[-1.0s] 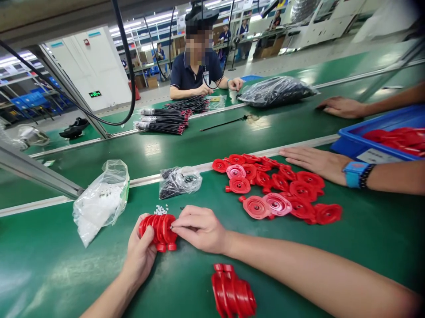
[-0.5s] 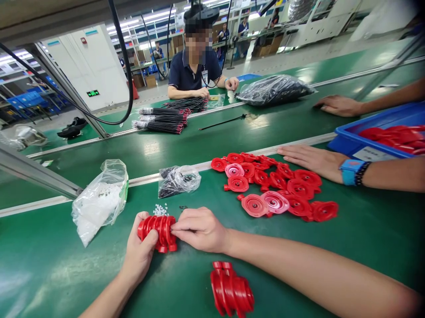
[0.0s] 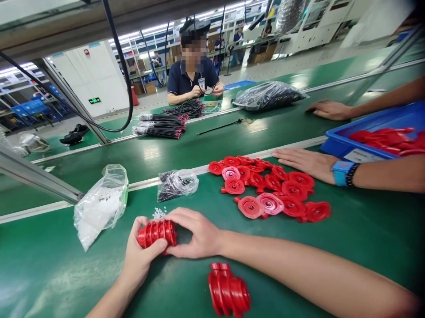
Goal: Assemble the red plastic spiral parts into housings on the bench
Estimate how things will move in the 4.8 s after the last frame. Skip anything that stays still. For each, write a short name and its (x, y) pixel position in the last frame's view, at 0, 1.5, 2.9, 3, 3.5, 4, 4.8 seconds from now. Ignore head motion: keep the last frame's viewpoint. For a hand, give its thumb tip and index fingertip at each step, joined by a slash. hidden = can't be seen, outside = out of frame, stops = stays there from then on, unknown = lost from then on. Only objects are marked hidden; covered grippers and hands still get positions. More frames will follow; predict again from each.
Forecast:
stack of red plastic housings: (157, 235) (181, 283) (181, 283) (181, 283) (181, 283) (181, 283) (183, 290)
left hand: (165, 238)/(147, 227) (148, 221)/(151, 221) (167, 226)/(167, 235) (167, 226)/(168, 236) (168, 227)/(168, 236) (166, 228)/(164, 239) outside/(197, 264)
right hand: (167, 255)/(162, 220) (185, 221)/(187, 222) (170, 228)/(169, 231) (170, 228)/(168, 231) (169, 228)/(165, 231) (169, 232)/(159, 234) (172, 215)/(172, 219)

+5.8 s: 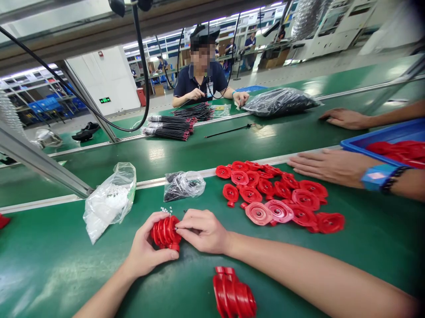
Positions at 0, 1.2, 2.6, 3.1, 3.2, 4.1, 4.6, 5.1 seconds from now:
stack of red plastic housings: (166, 233) (165, 239) (195, 283) stops
left hand: (178, 253)/(169, 218) (178, 247)/(170, 226) (154, 220)/(157, 222) (158, 221)/(161, 225) (158, 220)/(160, 225) (177, 227)/(175, 237) stops
right hand: (179, 230)/(175, 231) (176, 252)/(167, 230) (185, 217)/(189, 218) (181, 228)/(181, 230) (180, 230)/(179, 231) (176, 230)/(175, 231) (176, 235)/(166, 234) (177, 235)/(167, 233)

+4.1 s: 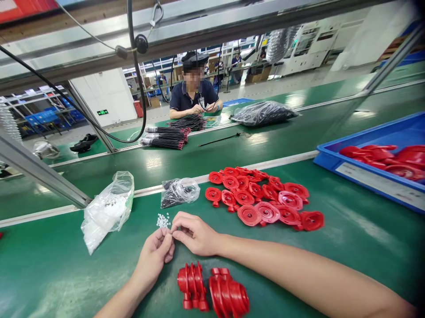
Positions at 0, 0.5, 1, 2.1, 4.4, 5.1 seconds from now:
stack of red plastic housings: (193, 285) (193, 285) (193, 285) (170, 240) hidden (185, 279)
red plastic housing: hidden hidden hidden hidden (201, 241) (229, 220)
left hand: (174, 231)/(172, 241) (170, 230)/(169, 240) (171, 230)/(169, 241) (182, 258)/(172, 223) unknown
right hand: (173, 234)/(172, 235) (173, 238)/(164, 238) (174, 239)/(164, 237) (180, 215)/(179, 216) (200, 253)/(202, 240) (187, 227)/(185, 223)

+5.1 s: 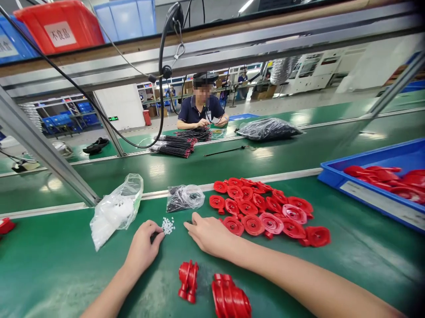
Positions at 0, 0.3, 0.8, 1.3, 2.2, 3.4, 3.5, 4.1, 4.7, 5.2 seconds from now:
stack of red plastic housings: (189, 280) (189, 280) (189, 280) (189, 280) (189, 280) (167, 236) (169, 238) (171, 241) (170, 239) (175, 246)
left hand: (162, 232)/(163, 236) (166, 232)/(168, 235) (160, 237)/(165, 243) (175, 231)/(171, 243) (174, 230)/(170, 242) (178, 247)/(168, 223) (180, 251)/(170, 225) (184, 256)/(175, 229) (184, 250)/(173, 227) (183, 254)/(175, 240)
right hand: (191, 231)/(189, 228) (185, 240)/(185, 242) (184, 240)/(184, 242) (178, 235)/(177, 237) (176, 240)/(165, 238) (180, 235)/(179, 237) (179, 238)/(177, 240) (179, 240)/(175, 241) (178, 243)/(175, 233) (181, 257)/(177, 245)

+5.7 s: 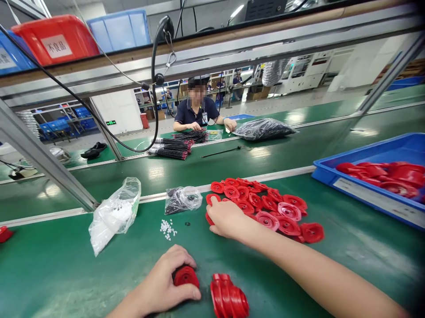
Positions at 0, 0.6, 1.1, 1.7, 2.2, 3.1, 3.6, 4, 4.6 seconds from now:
stack of red plastic housings: (187, 278) (186, 278) (186, 278) (186, 278) (186, 278) (186, 278) (186, 278) (187, 281) (176, 237)
left hand: (200, 286)/(197, 271) (164, 235)/(168, 237) (164, 234)/(167, 241) (172, 235)/(170, 243) (173, 235)/(171, 243) (174, 236)/(170, 244) (174, 237)/(170, 244) (193, 284)/(194, 273) (177, 241)/(176, 227)
right hand: (213, 226)/(212, 217) (190, 239)/(189, 232) (185, 241)/(184, 242) (183, 237)/(180, 237) (178, 236)/(177, 239) (176, 241)/(166, 240) (175, 244)/(167, 242) (179, 227)/(181, 229) (177, 236)/(178, 241)

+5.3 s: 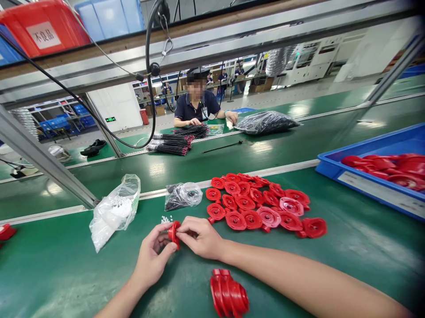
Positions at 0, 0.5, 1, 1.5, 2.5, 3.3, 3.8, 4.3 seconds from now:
stack of red plastic housings: (174, 235) (180, 239) (213, 212) (217, 214) stops
stack of red plastic housings: (228, 294) (228, 294) (228, 294) (228, 294) (228, 294) hidden hidden (200, 267)
left hand: (177, 243)/(174, 226) (183, 247)/(182, 230) (164, 232)/(169, 236) (164, 233)/(169, 237) (176, 232)/(173, 242) (173, 233)/(170, 243) unknown
right hand: (178, 233)/(178, 238) (185, 239)/(187, 242) (215, 216)/(213, 216) (197, 228)/(192, 227) (178, 235)/(176, 237) (177, 241)/(174, 245) (176, 227)/(176, 227) (180, 216)/(180, 217)

